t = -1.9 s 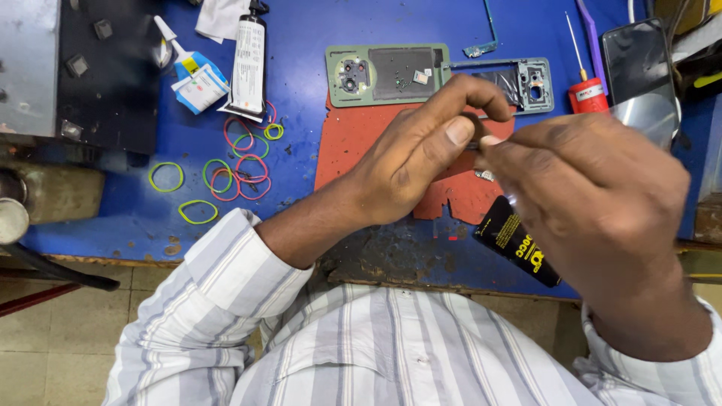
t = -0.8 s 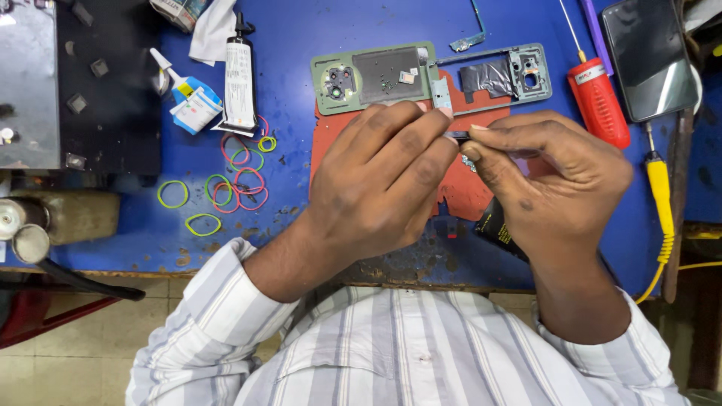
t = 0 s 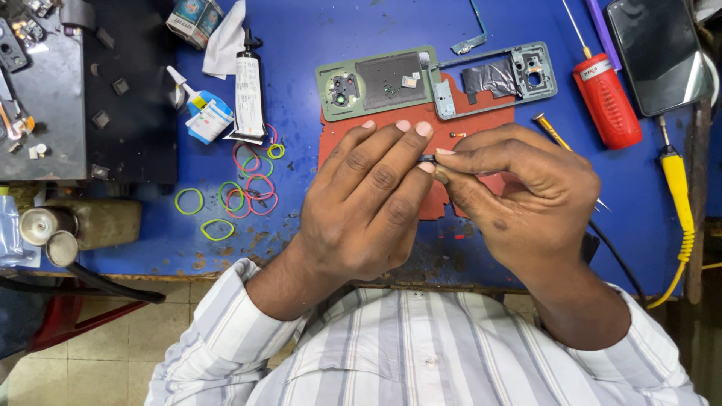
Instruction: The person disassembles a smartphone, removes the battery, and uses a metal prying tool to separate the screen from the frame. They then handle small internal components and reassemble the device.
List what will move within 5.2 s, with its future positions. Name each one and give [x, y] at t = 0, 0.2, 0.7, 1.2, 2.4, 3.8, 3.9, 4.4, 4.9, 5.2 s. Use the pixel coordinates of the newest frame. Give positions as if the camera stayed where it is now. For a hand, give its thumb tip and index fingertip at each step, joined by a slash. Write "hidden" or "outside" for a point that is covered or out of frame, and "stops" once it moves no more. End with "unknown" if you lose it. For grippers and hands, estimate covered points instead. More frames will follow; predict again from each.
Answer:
black phone screen assembly: [425, 159] [422, 163] [389, 169] [376, 163] [381, 181] [424, 195] [429, 194] [441, 191] [443, 195] [438, 189]
clear plastic sheet: hidden hidden [477, 177] [449, 187] [449, 161] [480, 176] [485, 176] hidden hidden hidden
left hand: [418, 178]/[424, 159] [421, 181]/[421, 163] [379, 172]/[375, 168] [366, 172]/[361, 164] [378, 193]/[374, 187] [415, 218]/[421, 203] [416, 220]/[424, 203] [428, 213]/[437, 198] [425, 221]/[437, 204] [420, 210]/[431, 195]
right hand: [440, 170]/[450, 157] [436, 174]/[446, 160] [490, 150]/[523, 154] [429, 193]/[480, 151] [397, 193]/[411, 184] [430, 206]/[449, 201] [434, 205]/[455, 202] [448, 202]/[469, 202] [451, 207]/[473, 206] [446, 200]/[471, 188]

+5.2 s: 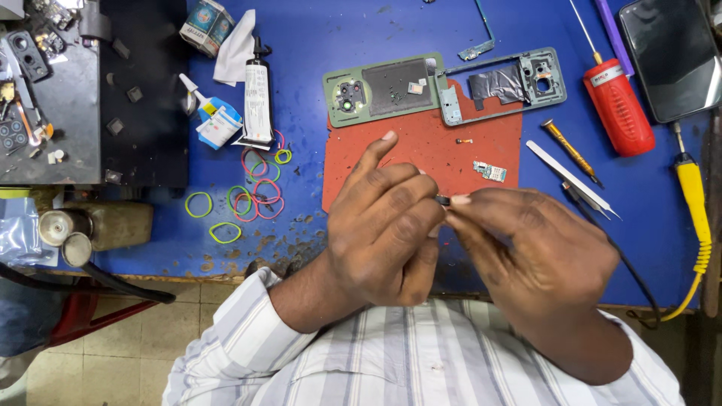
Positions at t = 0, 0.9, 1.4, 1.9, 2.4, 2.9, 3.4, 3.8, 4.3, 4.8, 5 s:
black phone screen assembly: [441, 201] [395, 181] [399, 195] [413, 199] [419, 204] [427, 208] [428, 208] [438, 209] [451, 204] [455, 203] [468, 205]
clear plastic sheet: hidden [442, 206] [501, 185] [504, 191] hidden hidden hidden hidden hidden hidden hidden
left hand: [423, 222]/[433, 207] [378, 186]/[379, 183] [393, 206]/[394, 203] [406, 212]/[406, 210] [410, 220]/[414, 215] [417, 221]/[421, 217] [418, 220]/[422, 218] [429, 222]/[433, 220] [436, 223]/[443, 213] [439, 224]/[449, 214] [450, 225]/[464, 215]
right hand: [450, 212]/[475, 201] [445, 201]/[459, 193] [417, 211]/[438, 206] [418, 219]/[439, 208] [431, 217]/[448, 206] [439, 218]/[457, 216] [438, 219]/[457, 216] [448, 222]/[463, 215] [460, 215]/[476, 212] [462, 215]/[477, 216] [470, 217]/[484, 216]

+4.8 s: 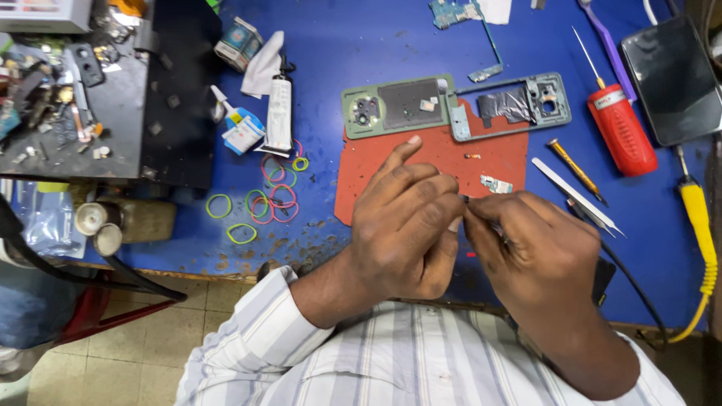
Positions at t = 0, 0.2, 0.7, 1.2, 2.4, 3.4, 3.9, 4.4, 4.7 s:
black phone screen assembly: [463, 200] [474, 202] [489, 208] [446, 196] [411, 285] [421, 300] [423, 301] [404, 293] [381, 270]
clear plastic sheet: hidden hidden hidden hidden hidden [502, 281] [504, 284] [493, 258] [499, 274]
left hand: [447, 218]/[457, 207] [458, 219]/[470, 209] [471, 226]/[487, 212] [438, 199]/[445, 156] [396, 214]/[462, 242] [404, 231]/[469, 260] [408, 234]/[465, 261] [388, 224]/[452, 248] [343, 204]/[421, 222]
right hand: [469, 213]/[483, 213] [476, 216]/[489, 215] [490, 219]/[503, 214] [480, 210]/[498, 178] [451, 240]/[460, 233] [449, 248]/[458, 244] [454, 247]/[456, 240] [481, 272]/[466, 224] [480, 275]/[465, 229]

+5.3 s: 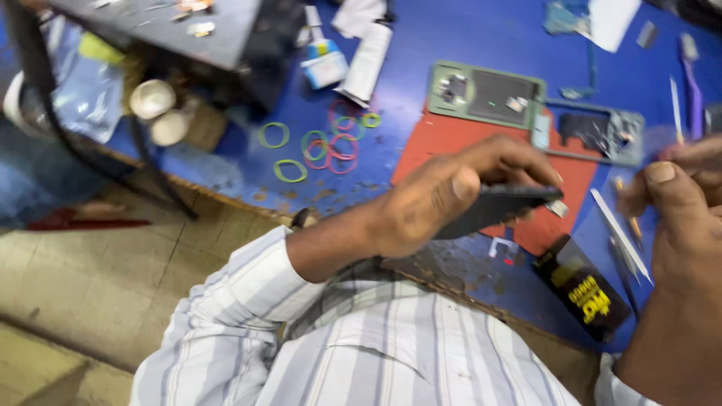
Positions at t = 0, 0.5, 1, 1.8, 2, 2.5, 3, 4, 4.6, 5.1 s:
black phone screen assembly: [491, 209] [271, 276] [144, 242] [73, 216] [77, 185] [265, 167] [444, 151] [526, 117] [520, 142] [518, 145]
clear plastic sheet: [660, 152] [92, 116] [22, 92] [153, 57] [189, 47] [426, 236] [521, 221] [561, 208] [563, 181] [551, 193]
left hand: [457, 173]/[532, 182] [201, 292]/[316, 246] [67, 260]/[197, 217] outside/[137, 183] outside/[146, 156] [237, 103]/[316, 120] [458, 121]/[470, 108] [518, 132]/[534, 108] [493, 150]/[518, 130] [492, 157]/[516, 133]
right hand: [651, 178]/[652, 176] [111, 95]/[78, 86] [38, 94]/[7, 80] [18, 49]/outside [183, 44]/[182, 30] [450, 196]/[451, 181] [540, 185]/[541, 170] [570, 178]/[570, 160] [566, 177]/[569, 167] [544, 183]/[569, 189]

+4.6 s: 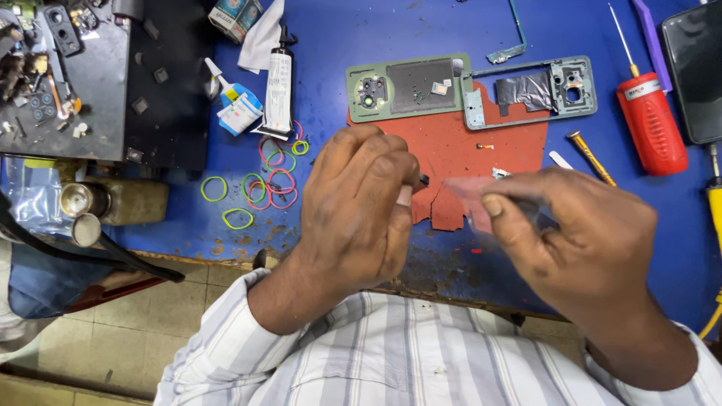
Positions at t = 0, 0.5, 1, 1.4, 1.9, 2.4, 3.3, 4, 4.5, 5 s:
black phone screen assembly: [421, 180] [420, 184] [420, 185] [416, 187] [413, 183] [414, 189] [385, 142] [376, 143] [349, 161] [353, 204]
clear plastic sheet: [491, 201] [472, 225] [464, 230] [452, 236] [448, 232] [445, 230] [501, 212] [505, 214] [489, 182] [432, 234]
left hand: [399, 192]/[411, 171] [399, 201]/[410, 175] [400, 206]/[409, 175] [399, 206]/[403, 180] [397, 200]/[402, 179] [398, 203]/[405, 181] [376, 145]/[372, 122] [359, 148]/[361, 123] [329, 169]/[328, 140] [330, 234]/[333, 195]
right hand: [493, 196]/[493, 185] [464, 213]/[489, 217] [466, 215]/[479, 215] [452, 224]/[466, 218] [450, 224]/[469, 218] [442, 213]/[456, 205] [455, 156]/[469, 133] [456, 144]/[463, 127] [473, 131]/[489, 117] [434, 216]/[435, 200]

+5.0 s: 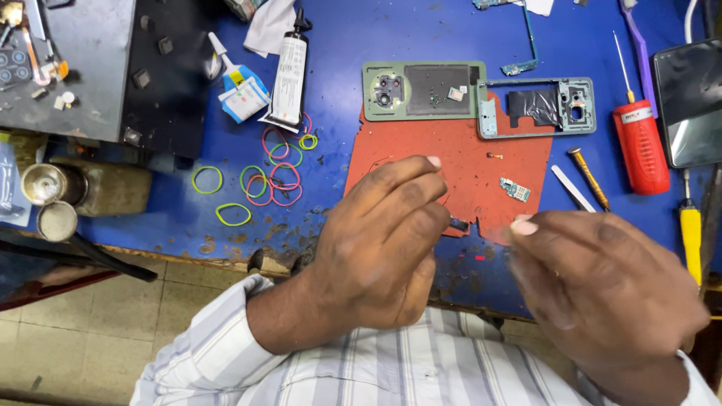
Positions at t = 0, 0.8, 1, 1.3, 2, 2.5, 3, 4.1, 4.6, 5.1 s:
black phone screen assembly: [455, 223] [439, 244] [440, 244] [439, 243] [429, 205] [413, 193] [417, 186] [405, 179] [408, 182] [405, 185]
clear plastic sheet: [521, 254] [542, 280] [541, 279] [537, 279] [490, 224] [494, 198] [536, 245] [541, 234] [541, 239] [548, 230]
left hand: [421, 249]/[439, 213] [417, 279]/[426, 245] [416, 279]/[424, 246] [417, 275]/[424, 244] [412, 174]/[459, 175] [404, 135]/[452, 154] [411, 128]/[454, 142] [404, 107]/[442, 145] [408, 108]/[447, 142] [395, 125]/[441, 146]
right hand: [518, 236]/[533, 224] [466, 273]/[473, 269] [462, 276]/[473, 266] [457, 266]/[467, 259] [470, 208]/[477, 197] [459, 192]/[449, 140] [486, 196]/[480, 128] [478, 169]/[486, 149] [476, 172]/[489, 156] [484, 176]/[495, 166]

